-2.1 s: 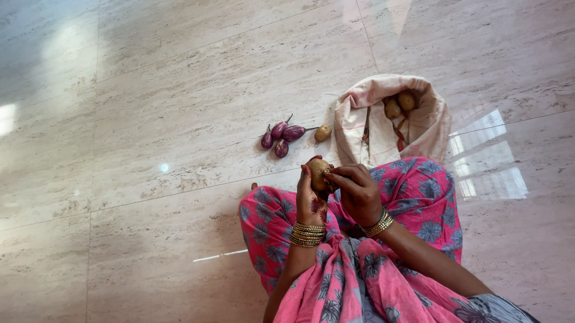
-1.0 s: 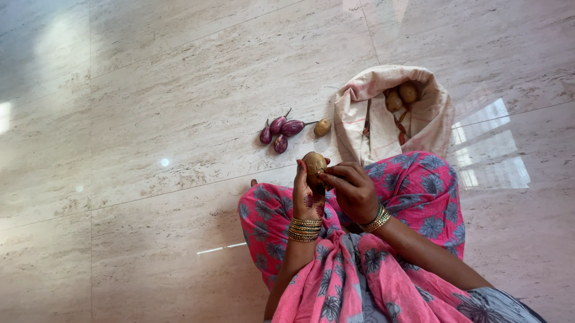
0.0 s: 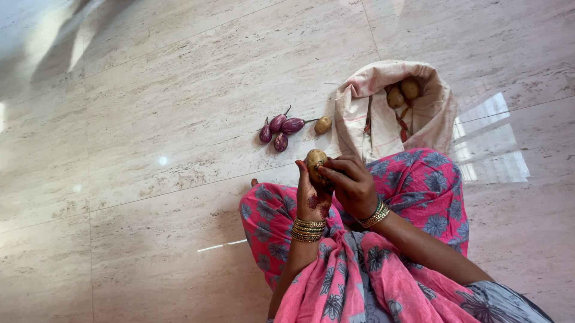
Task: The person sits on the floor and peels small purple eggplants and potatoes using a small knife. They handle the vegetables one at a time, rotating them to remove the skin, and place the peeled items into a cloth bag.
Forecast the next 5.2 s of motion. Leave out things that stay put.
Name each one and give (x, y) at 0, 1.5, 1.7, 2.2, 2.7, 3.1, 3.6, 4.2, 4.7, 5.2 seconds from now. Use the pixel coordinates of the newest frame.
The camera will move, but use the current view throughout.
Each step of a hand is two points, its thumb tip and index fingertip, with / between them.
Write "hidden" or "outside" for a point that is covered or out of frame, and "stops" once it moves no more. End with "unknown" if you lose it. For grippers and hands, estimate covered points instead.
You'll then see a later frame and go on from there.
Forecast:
oval brown potato: (316, 164) (315, 143) (315, 138) (308, 135) stops
oval brown potato: (410, 88) (410, 88) (410, 88) (394, 93) (379, 98) (367, 101) (329, 132) (334, 148) (330, 150) (329, 147)
small dark green patterned scrubbing cloth: (321, 169) (343, 145) (353, 138) (421, 81) (418, 93) (399, 97) (355, 140) (345, 147) (337, 155) (333, 156)
left hand: (296, 162)/(320, 155) (313, 138)/(310, 139) (313, 135)/(304, 134) (394, 96)/(392, 91) (406, 95)/(395, 90) (359, 103)/(361, 100) (319, 135)/(321, 128) (323, 149)/(325, 138) (312, 150)/(328, 146) (319, 152)/(328, 143)
right hand: (333, 176)/(322, 166) (347, 147)/(341, 139) (354, 140)/(349, 131) (421, 89)/(421, 82) (417, 94)/(418, 87) (398, 95)/(397, 89) (362, 143)/(356, 129) (355, 151)/(345, 140) (349, 160)/(339, 150) (348, 161)/(337, 151)

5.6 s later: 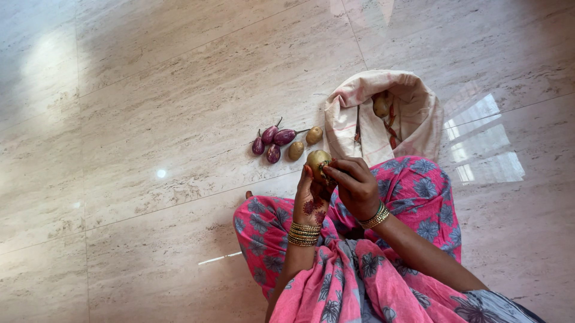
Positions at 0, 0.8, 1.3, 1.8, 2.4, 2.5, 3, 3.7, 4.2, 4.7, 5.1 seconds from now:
oval brown potato: (319, 165) (324, 165) (323, 162) (324, 159) (330, 155) (338, 156) (327, 152) (323, 163) (318, 163) (314, 161) (312, 161)
small dark green patterned scrubbing cloth: (325, 170) (330, 164) (329, 162) (330, 164) (336, 160) (344, 154) (338, 157) (329, 161) (323, 169) stops
left hand: (305, 167)/(319, 157) (311, 167)/(325, 158) (310, 164)/(324, 156) (311, 163)/(323, 155) (322, 159)/(331, 150) (327, 159)/(339, 149) (316, 156)/(327, 147) (315, 165)/(326, 155) (312, 168)/(321, 156) (308, 167)/(316, 152) (301, 165)/(315, 155)
right hand: (338, 174)/(328, 165) (342, 172)/(332, 160) (343, 170)/(331, 159) (345, 169)/(332, 160) (351, 168)/(338, 158) (357, 160)/(344, 149) (351, 161)/(338, 153) (343, 166)/(330, 158) (338, 172)/(325, 165) (335, 174)/(324, 167) (335, 175)/(324, 168)

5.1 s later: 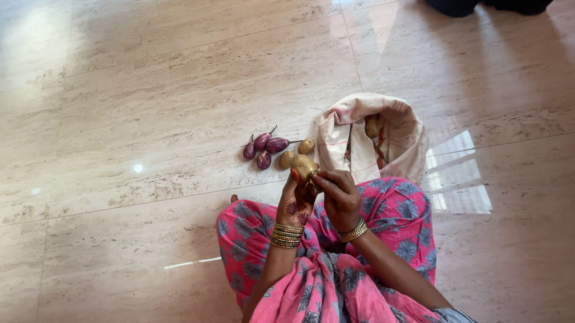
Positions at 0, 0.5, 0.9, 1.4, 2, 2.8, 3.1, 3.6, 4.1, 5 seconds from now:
oval brown potato: (304, 168) (304, 168) (309, 174) (309, 171) (308, 176) (309, 179) (302, 174) (301, 178) (300, 177) (285, 185)
small dark green patterned scrubbing cloth: (313, 178) (312, 176) (315, 173) (314, 175) (315, 177) (317, 173) (309, 181) (307, 184) (304, 186) (329, 176)
left hand: (292, 171)/(306, 163) (289, 172)/(305, 167) (301, 180)/(309, 165) (299, 178)/(305, 160) (299, 177)/(308, 159) (296, 178)/(310, 168) (289, 173)/(302, 164) (286, 174)/(304, 172) (282, 173)/(306, 173) (287, 178)/(283, 177)
right hand: (324, 185)/(316, 176) (323, 184)/(314, 176) (329, 178)/(318, 169) (328, 183)/(317, 174) (328, 182)/(317, 173) (329, 181)/(319, 171) (322, 188)/(312, 179) (320, 191)/(309, 182) (317, 194)/(307, 184) (334, 177)/(329, 167)

